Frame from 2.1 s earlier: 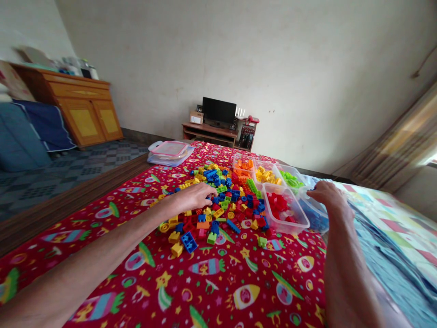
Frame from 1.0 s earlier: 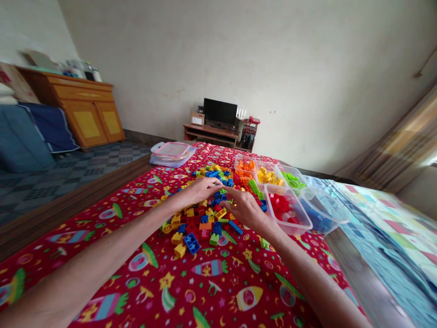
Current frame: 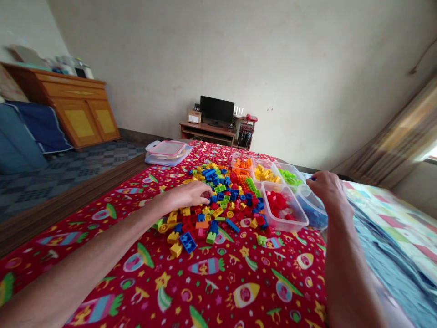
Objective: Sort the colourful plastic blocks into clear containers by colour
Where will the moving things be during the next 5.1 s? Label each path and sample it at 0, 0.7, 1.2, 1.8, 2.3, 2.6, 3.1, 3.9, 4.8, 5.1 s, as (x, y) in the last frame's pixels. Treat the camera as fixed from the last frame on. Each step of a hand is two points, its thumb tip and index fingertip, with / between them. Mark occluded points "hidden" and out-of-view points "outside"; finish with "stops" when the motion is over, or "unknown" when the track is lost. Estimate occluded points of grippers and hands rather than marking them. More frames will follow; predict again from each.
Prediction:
pile of mixed-colour plastic blocks: (211, 207) (211, 196) (212, 199) (218, 202) (218, 200) (221, 196) (221, 198) stops
left hand: (208, 201)/(211, 199) (193, 176)/(197, 174) (169, 196)/(176, 190) (214, 174)/(217, 164) (190, 238)/(193, 201) (226, 217)/(228, 190) (224, 187)/(223, 185) (220, 185)/(221, 178) (218, 184)/(223, 181) (215, 182)/(222, 182)
right hand: (310, 180)/(310, 182) (191, 226)/(192, 223) (190, 238)/(182, 234) (241, 190)/(235, 178) (249, 182)/(244, 184) (245, 190)/(241, 193) (232, 212)/(233, 209) (275, 182)/(272, 182) (241, 192)/(239, 188) (232, 199)/(231, 198)

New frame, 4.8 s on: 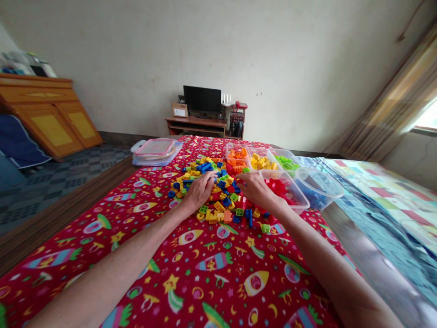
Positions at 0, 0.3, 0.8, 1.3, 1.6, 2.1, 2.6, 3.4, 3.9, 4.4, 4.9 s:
right hand: (240, 184)/(236, 180) (231, 192)/(229, 191) (240, 182)/(237, 185) (266, 171)/(259, 172) (279, 173)/(278, 177) (241, 199)/(240, 201) (240, 199)/(232, 199) (243, 196)/(242, 194) (244, 183)/(244, 184) (268, 169)/(268, 170) (252, 185)/(239, 178)

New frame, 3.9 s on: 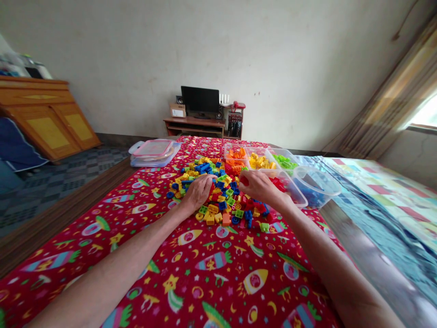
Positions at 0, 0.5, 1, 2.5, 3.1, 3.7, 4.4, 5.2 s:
small blue block: hidden hidden hidden hidden (227, 182) (298, 157) hidden hidden
left hand: (212, 178)/(219, 180) (212, 178)/(219, 180) (212, 178)/(219, 180) (212, 178)/(219, 181) (229, 187)/(228, 179) (218, 181)/(219, 177) (211, 180)/(214, 176) (213, 182)/(217, 182)
right hand: (242, 183)/(243, 184) (266, 168)/(266, 169) (250, 184)/(237, 178) (239, 179)/(237, 179) (229, 182)/(230, 181) (295, 158)/(293, 155) (250, 176)/(247, 181) (238, 189)/(232, 191)

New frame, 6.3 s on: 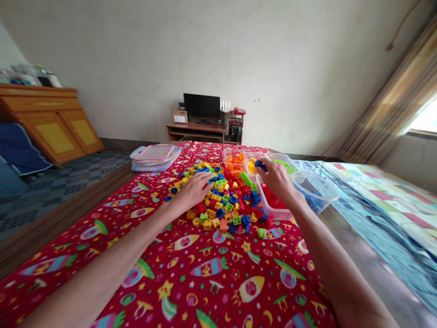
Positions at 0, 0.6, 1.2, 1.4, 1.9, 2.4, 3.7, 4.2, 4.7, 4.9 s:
blue block: hidden hidden hidden hidden (213, 188) (229, 190) hidden hidden hidden hidden
long red block: hidden hidden hidden hidden hidden hidden hidden (206, 199) (227, 182) (248, 171)
left hand: (214, 184)/(217, 177) (208, 187)/(214, 182) (215, 196)/(218, 193) (213, 197)/(215, 193) (217, 191)/(219, 188) (226, 189)/(221, 198) (197, 206)/(205, 200) (210, 189)/(209, 188) (206, 177)/(206, 177) (204, 186)/(208, 182)
right hand: (259, 168)/(257, 169) (297, 173)/(296, 171) (237, 193)/(236, 196) (235, 202)/(228, 201) (236, 200)/(228, 194) (226, 194)/(221, 190) (288, 166)/(286, 168) (233, 190)/(235, 194) (232, 191)/(232, 187) (256, 177)/(251, 173)

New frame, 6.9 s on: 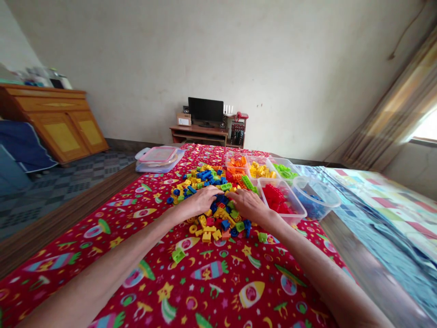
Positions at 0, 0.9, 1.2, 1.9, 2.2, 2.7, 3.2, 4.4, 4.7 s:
left hand: (215, 196)/(224, 194) (216, 185)/(219, 184) (225, 195)/(227, 188) (205, 196)/(212, 193) (213, 206)/(218, 201) (212, 204)/(216, 204) (215, 203)/(217, 202) (227, 201)/(225, 202) (220, 201)/(222, 200)
right hand: (237, 202)/(229, 198) (233, 197)/(233, 194) (229, 198)/(225, 199) (226, 209)/(222, 207) (230, 211)/(224, 203) (235, 210)/(227, 208) (239, 210)/(230, 206) (226, 207)/(224, 203) (228, 211)/(221, 205)

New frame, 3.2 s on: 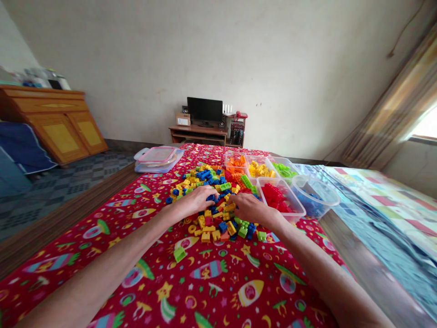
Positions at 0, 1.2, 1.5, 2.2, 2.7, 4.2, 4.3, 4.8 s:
handful of blue blocks: (212, 198) (215, 195) (212, 194) (224, 203) (279, 167) hidden hidden hidden
left hand: (214, 203)/(216, 201) (226, 201)/(224, 202) (219, 201)/(221, 199) (231, 199)/(223, 173) (224, 187)/(224, 179) (217, 218)/(231, 210) (220, 205)/(232, 195) (241, 237)/(254, 234)
right hand: (238, 209)/(229, 206) (225, 206)/(223, 203) (227, 210)/(220, 205) (219, 211)/(212, 197) (276, 170)/(275, 164) (255, 180)/(255, 186) stops

